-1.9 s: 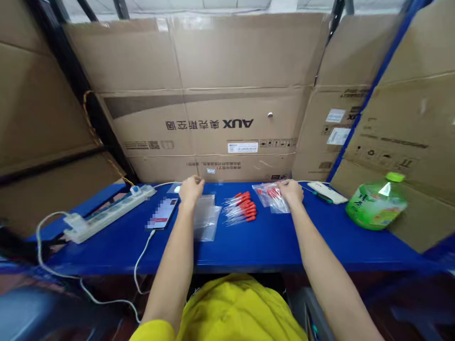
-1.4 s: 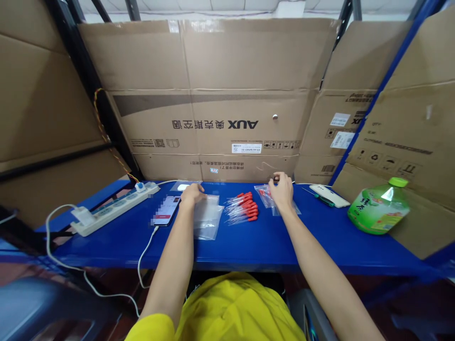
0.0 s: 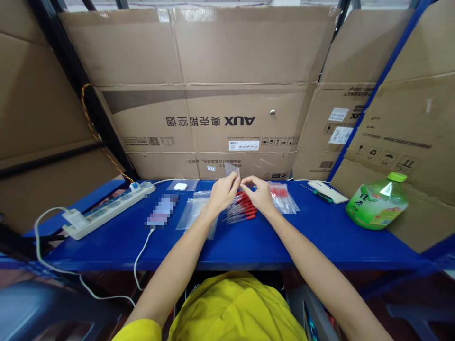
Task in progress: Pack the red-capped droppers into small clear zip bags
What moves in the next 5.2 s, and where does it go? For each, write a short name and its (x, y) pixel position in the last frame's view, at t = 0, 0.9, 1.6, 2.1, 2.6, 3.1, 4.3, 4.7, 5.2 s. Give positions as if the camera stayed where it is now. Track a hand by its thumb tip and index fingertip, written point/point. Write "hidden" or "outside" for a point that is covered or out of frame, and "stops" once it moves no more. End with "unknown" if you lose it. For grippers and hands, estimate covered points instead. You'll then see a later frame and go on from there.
small clear zip bag: (232, 175) (240, 175) (228, 176) (223, 179) (211, 179) (204, 179) (219, 181) (215, 180) (212, 179)
red-capped dropper: hidden hidden hidden hidden (239, 199) (241, 185) (220, 183) (215, 182) (211, 178)
left hand: (241, 179)/(239, 185) (246, 187)/(244, 191) (228, 171)/(238, 169) (216, 169)/(225, 171) (197, 168)/(209, 170) (181, 171)/(198, 169) (207, 171)/(217, 171) (203, 171)/(211, 170) (198, 171)/(206, 171)
right hand: (242, 185)/(242, 186) (252, 182)/(253, 183) (243, 186)/(234, 179) (241, 185)/(241, 184) (244, 200)/(246, 199) (248, 189)/(248, 188) (240, 193)/(246, 195) (253, 205)/(251, 203) (251, 197)/(249, 196)

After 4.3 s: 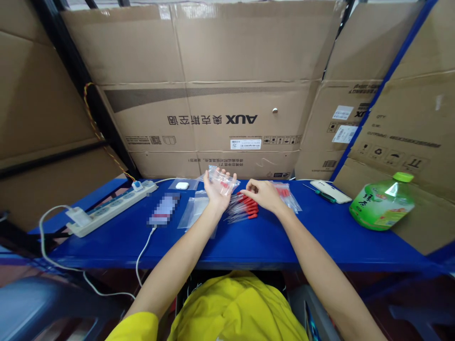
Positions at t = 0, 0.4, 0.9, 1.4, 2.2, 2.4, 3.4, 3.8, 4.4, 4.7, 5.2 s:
small clear zip bag: (220, 180) (217, 180) (213, 178) (210, 177) (223, 181) (221, 181) (197, 172) (218, 178) (224, 178) (215, 176) (212, 175)
red-capped dropper: (221, 182) (217, 182) (213, 177) (210, 179) hidden hidden hidden hidden hidden hidden hidden
red-capped dropper: hidden (245, 201) (242, 194) (238, 185) (227, 187) (222, 184) hidden hidden hidden hidden hidden
red-capped dropper: hidden hidden hidden hidden hidden hidden (242, 178) (230, 180) (226, 181) hidden hidden
left hand: (208, 171)/(218, 170) (204, 170)/(213, 169) (199, 170)/(208, 170) (196, 170)/(204, 169) (224, 176)/(227, 170) (220, 175)/(223, 169) (189, 164)/(193, 156) (215, 169)/(219, 160) (225, 175)/(227, 161) (213, 170)/(216, 161) (207, 168)/(209, 159)
right hand: (242, 192)/(247, 194) (254, 205)/(253, 202) (252, 196)/(250, 196) (249, 189)/(251, 188) (236, 193)/(242, 193) (239, 192)/(246, 191) (254, 182)/(254, 184) (240, 188)/(241, 187) (239, 186)/(242, 189) (249, 191)/(253, 191) (254, 205)/(254, 204)

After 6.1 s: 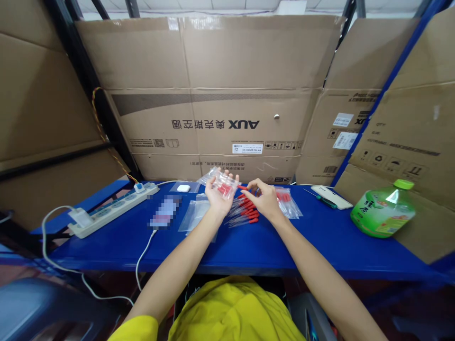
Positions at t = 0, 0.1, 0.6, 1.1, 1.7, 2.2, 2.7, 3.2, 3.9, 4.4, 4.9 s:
small clear zip bag: (220, 183) (223, 184) (225, 185) (216, 182) (214, 180) (211, 180) (225, 182) (228, 183) (237, 189) (240, 190) (242, 193)
red-capped dropper: hidden hidden hidden (242, 215) (244, 211) (244, 184) (236, 185) (234, 187) hidden hidden hidden
left hand: (217, 177)/(220, 169) (221, 178)/(225, 168) (225, 180)/(229, 169) (210, 175)/(213, 168) (208, 175)/(210, 169) (204, 175)/(207, 171) (225, 179)/(228, 167) (228, 179)/(232, 168) (236, 183)/(243, 182) (241, 182)/(245, 184) (242, 189)/(246, 185)
right hand: (243, 191)/(246, 190) (241, 191)/(245, 191) (242, 191)/(244, 192) (254, 215)/(257, 210) (255, 212)/(257, 210) (254, 187)/(254, 187) (244, 188)/(249, 189) (242, 192)/(247, 187) (247, 195)/(253, 189) (254, 191)/(254, 185) (251, 187)/(255, 185)

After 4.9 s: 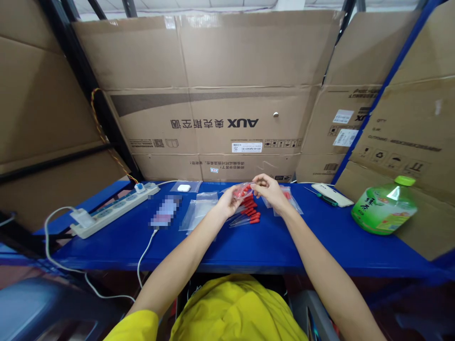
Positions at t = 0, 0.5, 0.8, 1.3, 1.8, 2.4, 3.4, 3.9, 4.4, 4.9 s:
left hand: (241, 187)/(246, 183) (241, 184)/(242, 185) (241, 181)/(240, 182) (240, 182)/(238, 184) (235, 180)/(239, 181) (238, 181)/(244, 182) (244, 175)/(242, 177) (246, 177)/(246, 180) (250, 180)/(250, 181) (252, 181)/(250, 184)
right hand: (250, 186)/(254, 183) (247, 188)/(253, 186) (247, 188)/(253, 187) (248, 185)/(252, 189) (249, 188)/(254, 189) (254, 182)/(259, 179) (260, 174)/(259, 179) (253, 183)/(254, 185) stops

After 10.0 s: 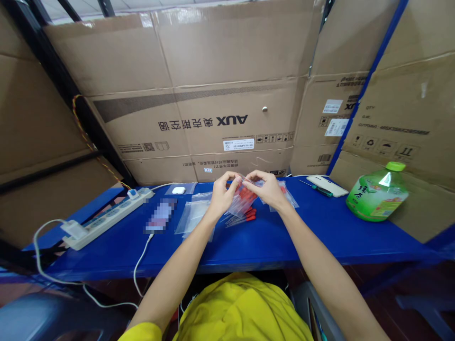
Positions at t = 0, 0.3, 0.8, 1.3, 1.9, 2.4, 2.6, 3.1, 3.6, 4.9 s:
small clear zip bag: (242, 196) (242, 197) (243, 196) (243, 195) (243, 195) (241, 194) (242, 194) (242, 192) (243, 189) (267, 191)
left hand: (242, 178)/(241, 181) (242, 179)/(241, 182) (243, 179)/(244, 182) (242, 178)/(243, 181) (242, 178)/(241, 180) (242, 177)/(241, 180) (242, 177)/(241, 181) (238, 175)/(236, 178) (231, 171)/(232, 176) (204, 197)/(194, 192)
right hand: (243, 182)/(245, 184) (244, 182)/(246, 184) (244, 182)/(247, 184) (245, 182)/(245, 182) (245, 182)/(245, 182) (244, 181)/(246, 182) (244, 180)/(246, 182) (247, 177)/(247, 178) (253, 172)/(255, 177) (262, 179)/(260, 174)

